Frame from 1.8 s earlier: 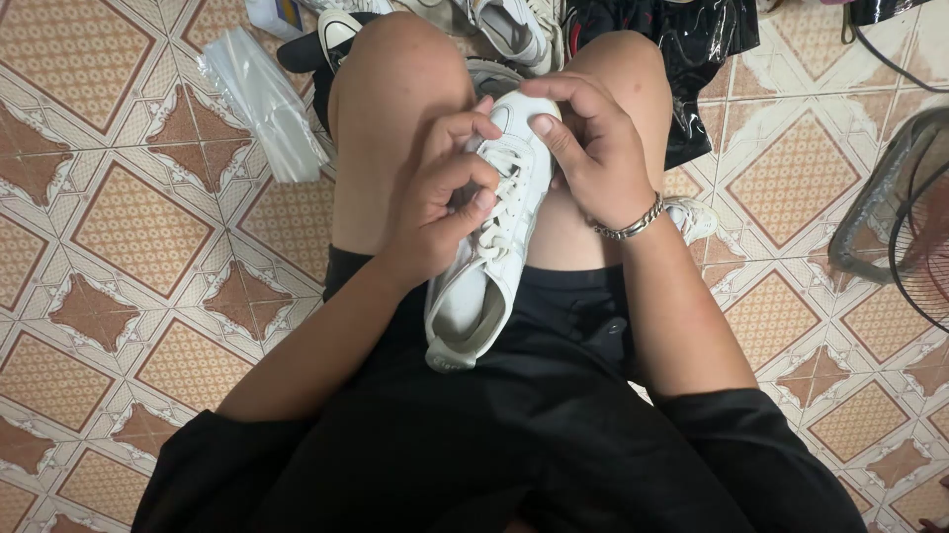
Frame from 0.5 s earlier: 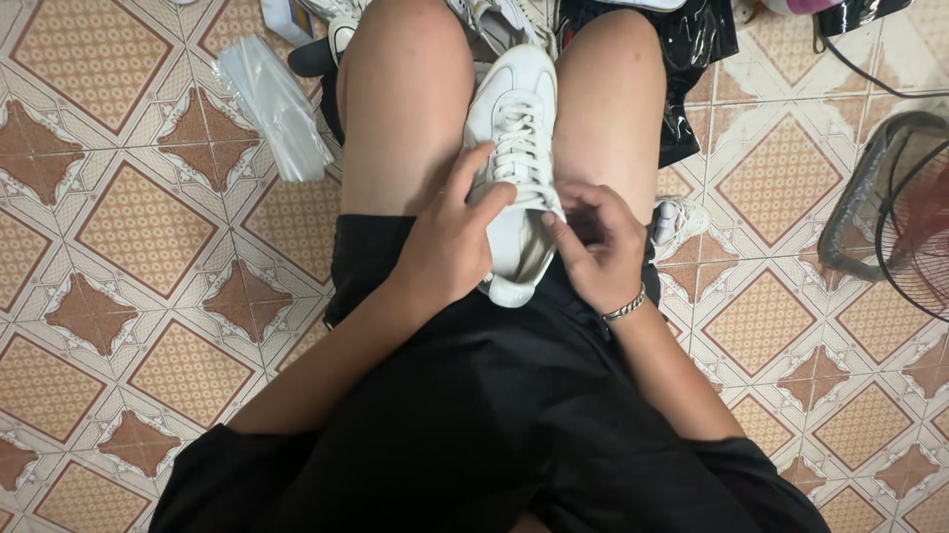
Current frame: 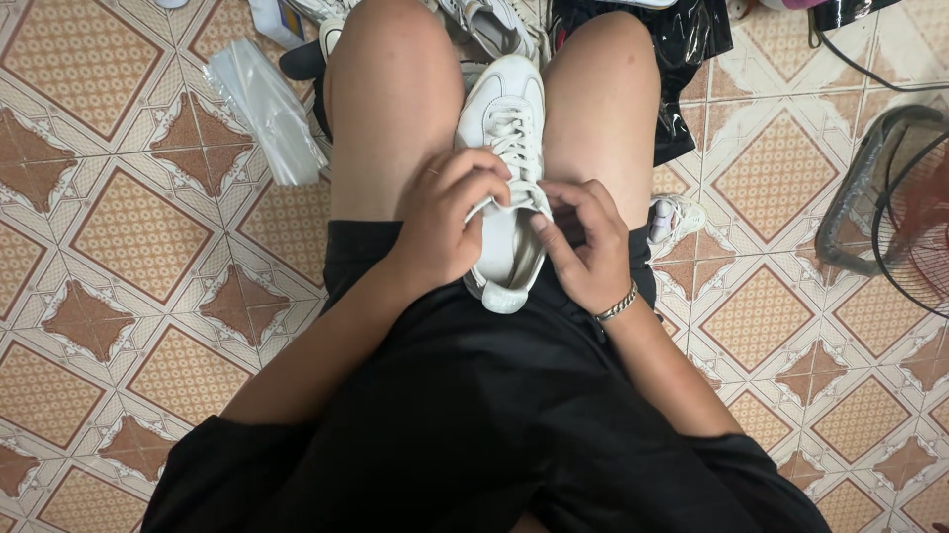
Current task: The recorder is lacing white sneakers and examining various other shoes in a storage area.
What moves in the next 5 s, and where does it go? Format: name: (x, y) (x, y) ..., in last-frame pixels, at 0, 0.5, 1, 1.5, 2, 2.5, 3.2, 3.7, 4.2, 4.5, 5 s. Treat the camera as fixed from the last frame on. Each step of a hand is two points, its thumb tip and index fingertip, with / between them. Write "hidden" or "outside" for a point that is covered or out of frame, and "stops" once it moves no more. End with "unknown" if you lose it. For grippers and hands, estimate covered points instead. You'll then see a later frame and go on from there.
left hand: (473, 211)/(498, 200) (484, 210)/(523, 200) (494, 209)/(536, 201) (535, 216)/(535, 182) (540, 199)/(531, 195) (516, 205)/(513, 183) (490, 216)/(475, 160) (492, 218)/(489, 159) (494, 230)/(514, 197) (544, 217)/(526, 195) (538, 204)/(526, 194)
right hand: (537, 218)/(545, 186) (549, 192)/(560, 165) (567, 173)/(595, 136) (557, 204)/(587, 147) (555, 206)/(582, 165) (559, 194)/(558, 174) (540, 180)/(547, 182) (551, 165)/(561, 160) (556, 172)/(555, 166) (567, 178)/(571, 158) (543, 183)/(549, 176)

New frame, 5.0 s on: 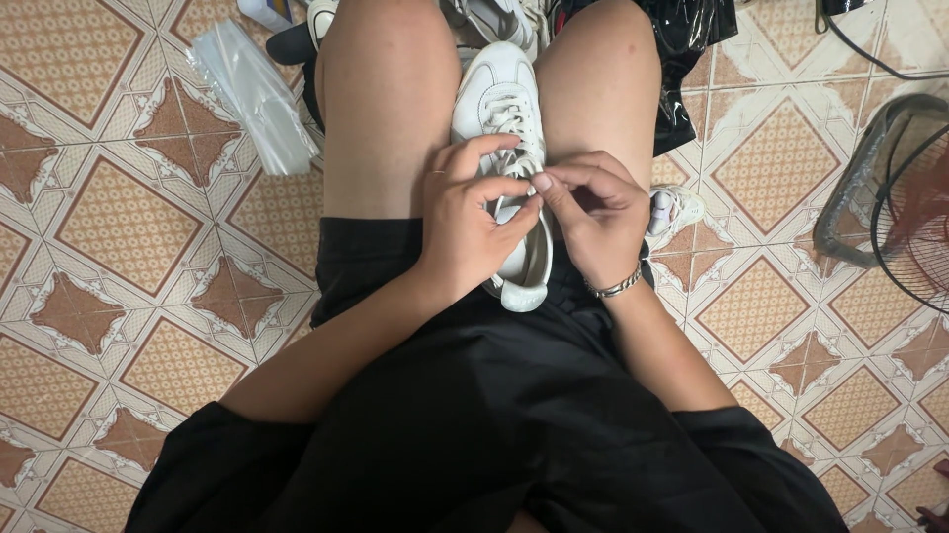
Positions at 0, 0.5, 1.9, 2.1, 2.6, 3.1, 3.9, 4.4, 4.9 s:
left hand: (536, 203)/(524, 192) (533, 209)/(515, 204) (541, 217)/(528, 184) (550, 221)/(541, 181) (556, 218)/(541, 195) (558, 211)/(530, 192) (519, 177)/(515, 175) (490, 163)/(486, 159) (496, 181)/(507, 173)
right hand: (542, 180)/(548, 173) (560, 161)/(556, 164) (553, 150)/(559, 153) (596, 119)/(588, 132) (595, 127)/(597, 124) (601, 136)/(620, 118) (544, 189)/(559, 165) (548, 205)/(526, 188) (509, 203)/(517, 174)

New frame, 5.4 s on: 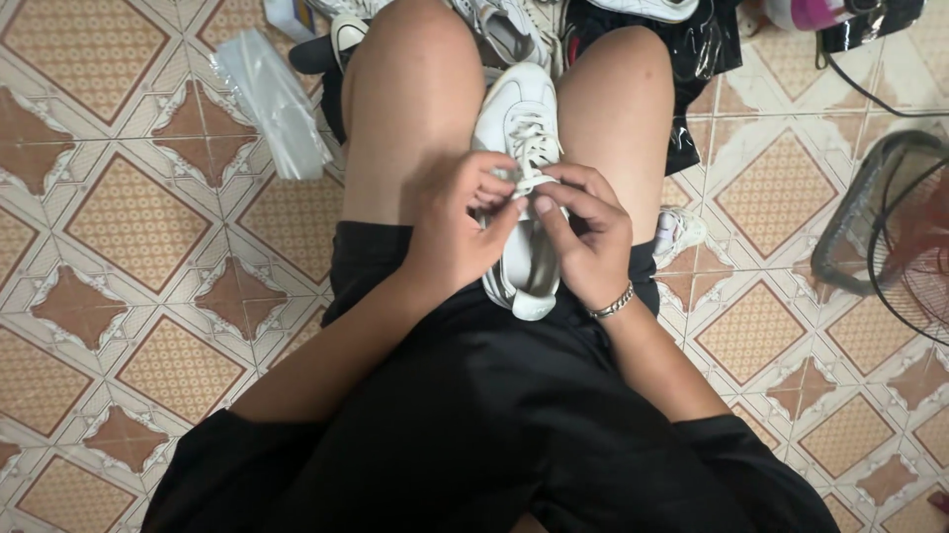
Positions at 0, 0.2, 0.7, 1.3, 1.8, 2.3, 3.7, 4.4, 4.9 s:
white shoelace: (531, 163) (535, 163) (532, 169) (532, 171) (538, 178) (540, 181) (540, 166) stops
left hand: (523, 203)/(509, 167) (514, 201)/(486, 152) (521, 216)/(501, 166) (521, 221)/(513, 180) (526, 217)/(519, 178) (534, 198)/(527, 196) (518, 174)/(513, 171) (508, 154)/(504, 170) (547, 234)/(520, 193)
right hand: (542, 203)/(536, 190) (533, 197)/(535, 183) (532, 214)/(540, 208) (527, 225)/(542, 194) (626, 298)/(571, 294) (539, 213)/(562, 175) (558, 203)/(570, 163) (562, 209)/(563, 161) (559, 200)/(560, 176)

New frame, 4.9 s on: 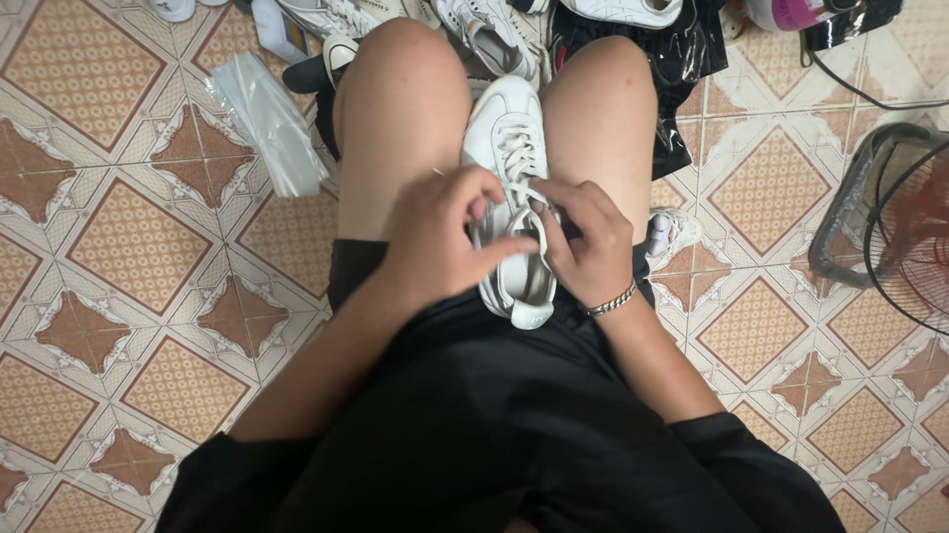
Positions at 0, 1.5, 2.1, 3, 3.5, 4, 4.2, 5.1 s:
white sneaker with grey stripes: (510, 197) (511, 200) (513, 196) (590, 135) (566, 137) (540, 174) (542, 180) (523, 178)
white shoelace: (519, 175) (536, 188) (517, 169) (580, 131) (576, 143) (550, 205) (550, 215) (555, 220)
left hand: (529, 240)/(499, 200) (503, 231)/(493, 188) (499, 180)/(500, 178) (540, 259)/(548, 214) (522, 186)/(542, 163) (529, 221)/(549, 208) (535, 226)/(550, 210) (519, 236)/(532, 199)
right hand: (540, 205)/(539, 181) (695, 172)/(715, 197) (537, 235)/(549, 201) (595, 213)/(617, 187) (567, 252)/(597, 213) (557, 212)/(575, 201) (562, 219)/(582, 209) (630, 289)/(574, 288)

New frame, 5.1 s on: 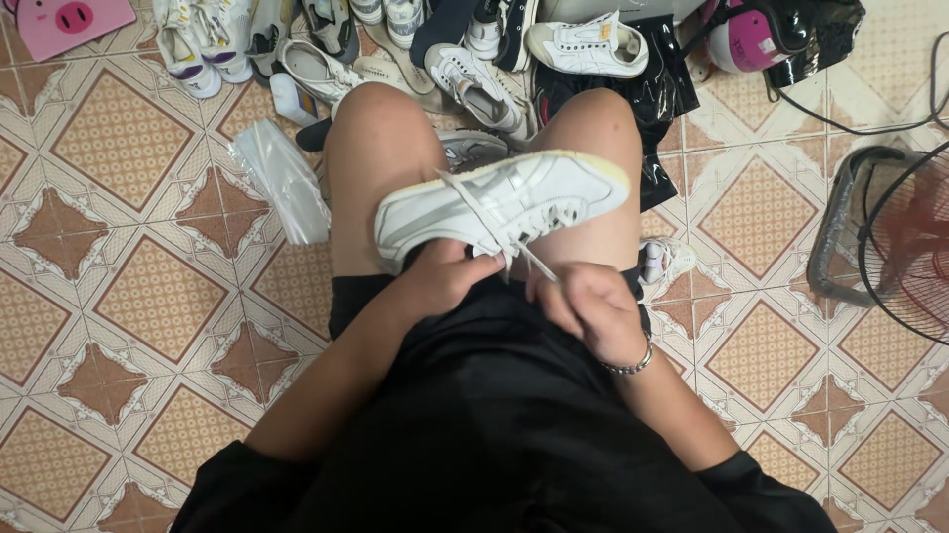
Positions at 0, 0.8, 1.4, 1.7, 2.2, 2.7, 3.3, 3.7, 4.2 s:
white sneaker with grey stripes: (498, 207) (508, 191) (470, 218) (470, 213) (456, 175) (473, 174) (484, 201) (386, 135) (483, 185)
white shoelace: (522, 237) (535, 210) (503, 228) (502, 238) (510, 215) (506, 187) (520, 236) (453, 187) (542, 194)
left hand: (499, 259)/(509, 226) (490, 231)/(511, 221) (480, 248)/(494, 227) (467, 255)/(477, 233) (433, 233)/(445, 232) (464, 222)/(471, 192) (477, 244)/(493, 227) (377, 174)/(379, 138) (479, 235)/(494, 221)
right hand: (592, 291)/(547, 298) (516, 243)/(525, 225) (504, 252)/(511, 237) (484, 273)/(513, 269) (566, 234)/(585, 261) (515, 249)/(515, 226) (508, 286)/(538, 279) (767, 382)/(718, 370) (512, 227)/(520, 213)

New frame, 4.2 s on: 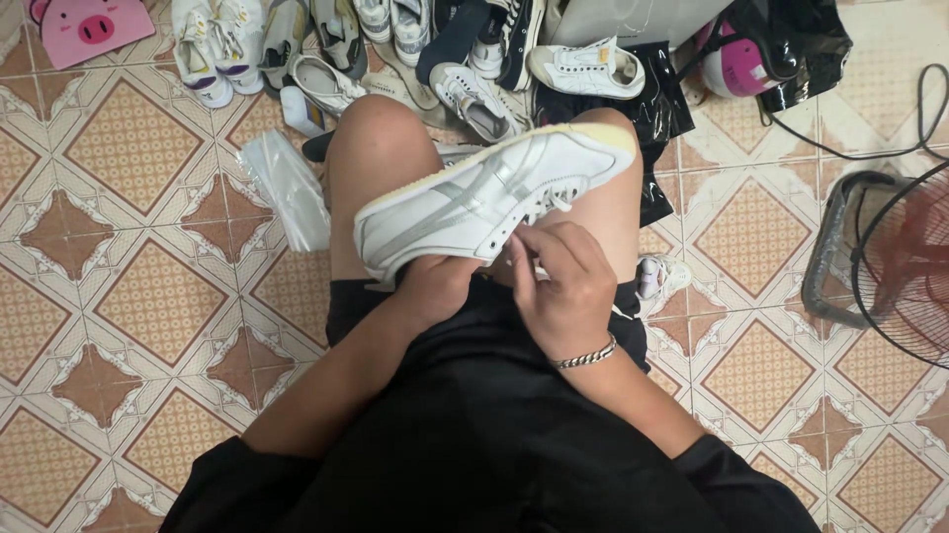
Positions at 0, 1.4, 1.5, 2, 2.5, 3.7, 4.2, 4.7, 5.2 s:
white sneaker with grey stripes: (489, 197) (475, 210) (475, 213) (486, 226) (375, 142) (328, 142) (473, 203) (429, 174) (406, 154)
white shoelace: (546, 204) (532, 203) (532, 207) (505, 251) (481, 206) (458, 195) (522, 227) (506, 230) (461, 218)
left hand: (484, 245)/(499, 231) (471, 251)/(485, 230) (474, 253)/(488, 235) (485, 250)/(495, 229) (418, 205)/(410, 172) (351, 198)/(338, 164) (469, 237)/(482, 211) (376, 182)/(399, 154) (380, 178)/(397, 143)
right hand: (516, 235)/(524, 221) (512, 226)/(518, 225) (501, 238)/(513, 230) (502, 286)/(529, 290) (765, 411)/(704, 421) (606, 267)/(637, 260) (516, 226)/(530, 231) (618, 411)/(639, 381) (585, 337)/(579, 320)

